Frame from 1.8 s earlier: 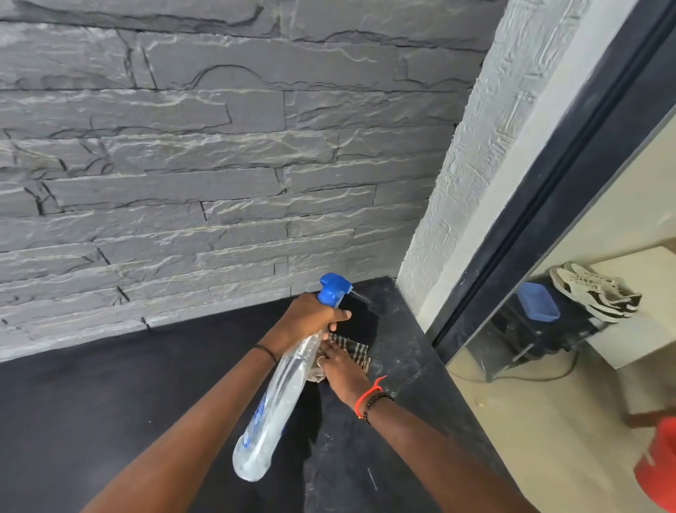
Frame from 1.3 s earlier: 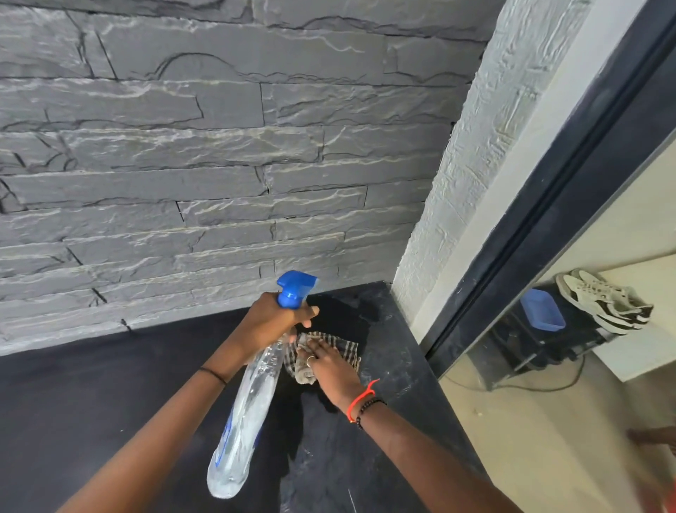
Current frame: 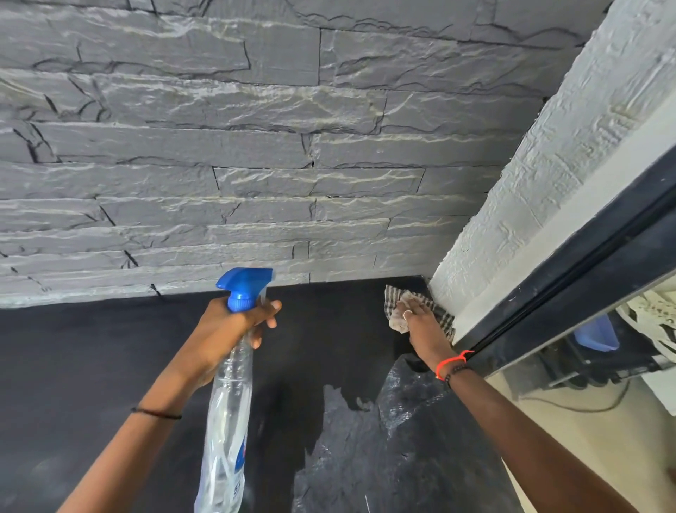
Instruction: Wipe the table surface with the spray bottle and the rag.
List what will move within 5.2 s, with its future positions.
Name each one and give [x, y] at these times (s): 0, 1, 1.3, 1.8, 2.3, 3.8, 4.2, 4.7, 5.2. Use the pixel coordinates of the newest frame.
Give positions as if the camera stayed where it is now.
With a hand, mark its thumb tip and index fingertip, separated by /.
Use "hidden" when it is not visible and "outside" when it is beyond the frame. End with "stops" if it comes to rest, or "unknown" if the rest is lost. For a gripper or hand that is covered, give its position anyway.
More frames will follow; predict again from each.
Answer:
clear spray bottle with blue trigger: [230, 397] outside outside outside outside outside outside outside outside
checked rag: [416, 312] [416, 321] [417, 321] [416, 322] [358, 353] [312, 489] outside outside outside
left hand: [279, 302]/[269, 318] [342, 446]/[327, 468] [321, 467]/[304, 497] outside outside outside outside outside outside
right hand: [417, 316]/[404, 293] [423, 333]/[403, 306] [424, 334]/[403, 307] [425, 335]/[404, 306] [362, 362]/[344, 347] [305, 499]/[283, 465] outside outside outside/[336, 497]

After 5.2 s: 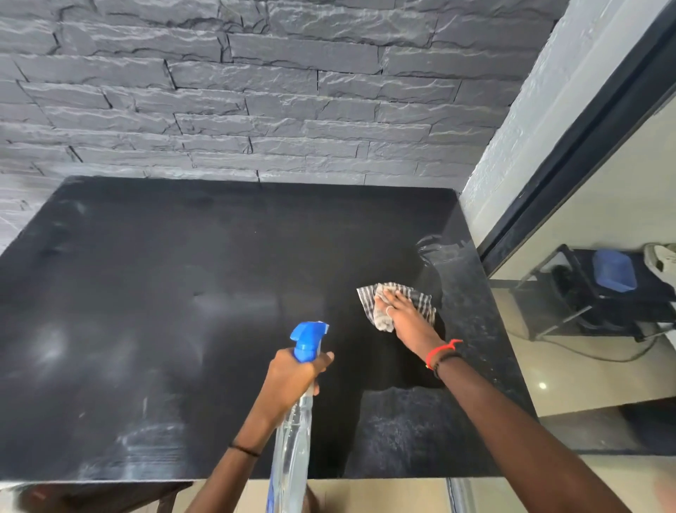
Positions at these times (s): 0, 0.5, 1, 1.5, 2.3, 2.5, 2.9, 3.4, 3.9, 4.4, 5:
clear spray bottle with blue trigger: [295, 425] outside outside outside [310, 492] [337, 470] [399, 462] [430, 478] [376, 417] [365, 385] [390, 367]
checked rag: [395, 305] [392, 307] [341, 401] [369, 375] [385, 422] [411, 467] [476, 471] [480, 474] [475, 382] [534, 416] [467, 404]
left hand: [329, 355]/[320, 367] [366, 450]/[349, 480] [313, 439]/[303, 462] [297, 443]/[288, 453] [344, 412]/[334, 424] [382, 396]/[369, 412] [466, 413]/[450, 419] [520, 439]/[497, 441] [437, 365]/[415, 375] [427, 329]/[411, 337] [440, 317]/[426, 326]
right hand: [403, 315]/[377, 290] [406, 315]/[375, 289] [341, 436]/[317, 412] [366, 382]/[345, 356] [382, 432]/[361, 415] [395, 492]/[380, 485] [465, 500]/[454, 470] outside/[443, 483] [467, 379]/[463, 349] [539, 417]/[525, 384] [454, 463]/[446, 395]

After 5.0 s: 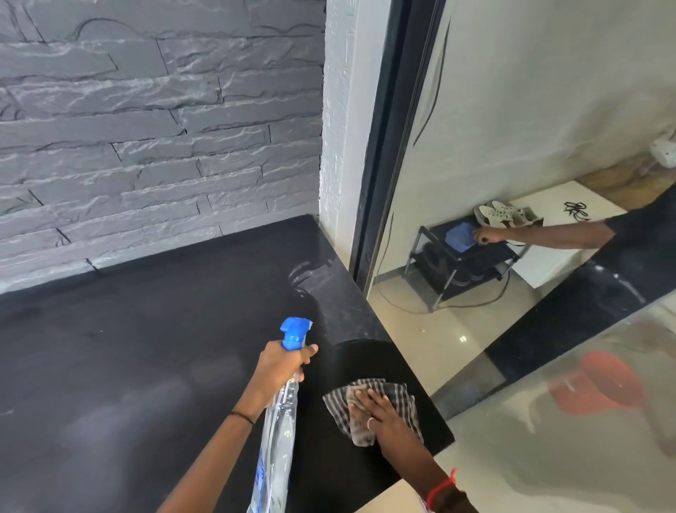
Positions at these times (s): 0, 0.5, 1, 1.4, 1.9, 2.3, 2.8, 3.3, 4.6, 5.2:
clear spray bottle with blue trigger: [281, 419] [309, 373] [309, 393] [258, 399] [231, 370] [237, 364] [219, 346] [190, 340] [175, 330] [163, 408]
checked rag: [372, 410] [385, 379] [384, 379] [366, 319] [344, 367] [335, 280] [332, 318] [289, 261] [316, 313] [283, 379]
left hand: [314, 347]/[305, 360] [329, 299]/[319, 311] [349, 325]/[336, 334] [280, 328]/[275, 342] [233, 295]/[230, 303] [241, 291]/[237, 300] [220, 278]/[217, 286] [192, 275]/[190, 284] [172, 268]/[170, 276] [153, 328]/[148, 339]
right hand: [377, 474]/[353, 412] [379, 409]/[362, 351] [385, 424]/[368, 388] [363, 324]/[352, 301] [340, 398]/[322, 385] [335, 283]/[322, 268] [334, 328]/[316, 308] [293, 267]/[274, 256] [333, 327]/[301, 313] [297, 404]/[260, 389]

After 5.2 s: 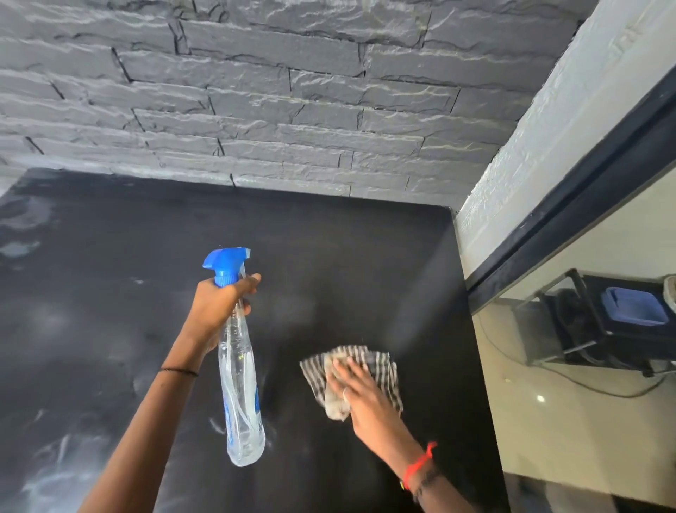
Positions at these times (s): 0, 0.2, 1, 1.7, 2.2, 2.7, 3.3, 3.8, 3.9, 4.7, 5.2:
clear spray bottle with blue trigger: [238, 360] [218, 377] [71, 482] outside outside outside [1, 314] outside outside outside outside
checked rag: [351, 380] [407, 425] [309, 496] outside [163, 383] [254, 274] [245, 267] [193, 255] [218, 252] [135, 330] [110, 302]
left hand: [257, 277]/[250, 286] [237, 290]/[231, 299] [99, 369]/[90, 381] outside outside [5, 261]/outside [29, 236]/[19, 249] [19, 230]/[18, 242] [20, 228]/[19, 241] outside outside
right hand: [354, 412]/[326, 376] [403, 443]/[378, 409] outside/[281, 500] outside/[196, 507] [163, 396]/[146, 364] [252, 281]/[242, 258] [251, 283]/[231, 260] [201, 268]/[174, 247] [226, 267]/[202, 246] [143, 366]/[108, 343] [98, 313]/[85, 291]

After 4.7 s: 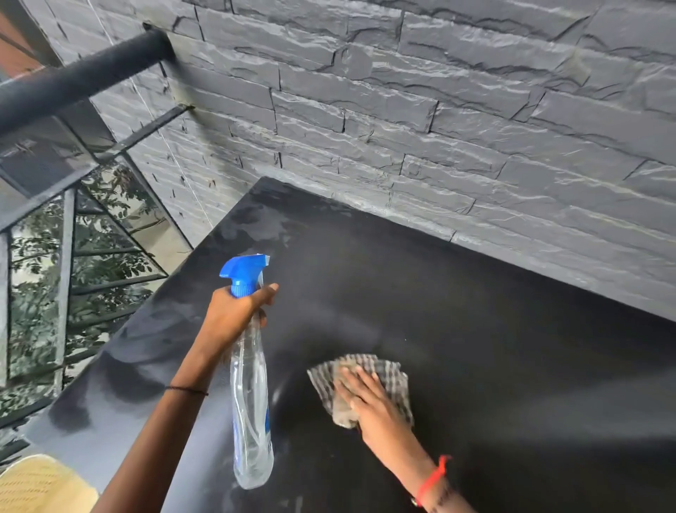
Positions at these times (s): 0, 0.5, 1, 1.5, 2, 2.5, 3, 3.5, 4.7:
clear spray bottle with blue trigger: [248, 371] [186, 430] outside outside outside outside outside outside [106, 314]
checked rag: [360, 388] [343, 350] [373, 504] outside [164, 494] [162, 402] [168, 403] [128, 432] [259, 249]
left hand: [274, 285]/[269, 298] [218, 331]/[213, 343] [156, 398]/[143, 410] [60, 482]/[49, 497] outside outside outside [16, 313]/[12, 319] [132, 242]/[120, 250]
right hand: [365, 435]/[335, 395] [330, 359]/[321, 330] outside/[347, 488] outside [164, 505]/[141, 472] [153, 409]/[137, 376] [174, 421]/[144, 388] [106, 483]/[91, 469] [248, 255]/[243, 230]

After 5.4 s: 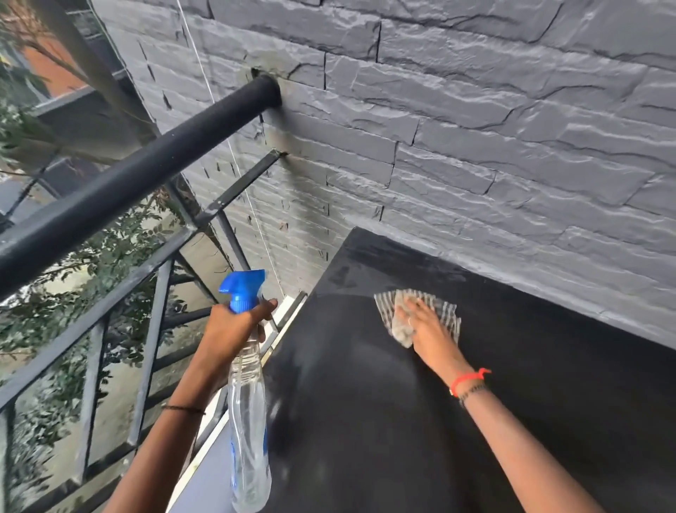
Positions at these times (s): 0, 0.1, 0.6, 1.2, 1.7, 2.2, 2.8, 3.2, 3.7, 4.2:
clear spray bottle with blue trigger: [247, 391] [249, 389] [272, 369] [268, 367] [256, 377] [208, 400] outside outside outside outside
checked rag: [417, 316] [407, 290] [423, 334] [412, 285] [394, 261] [286, 383] outside outside outside outside
left hand: [274, 303]/[267, 310] [276, 303]/[269, 309] [298, 290]/[292, 297] [292, 290]/[286, 297] [279, 296]/[273, 308] [231, 305]/[227, 318] [185, 406]/[179, 420] outside outside outside
right hand: [415, 325]/[398, 297] [398, 294]/[388, 270] [428, 350]/[404, 318] [408, 293]/[395, 271] [383, 265]/[378, 246] [280, 434]/[255, 402] outside outside outside outside

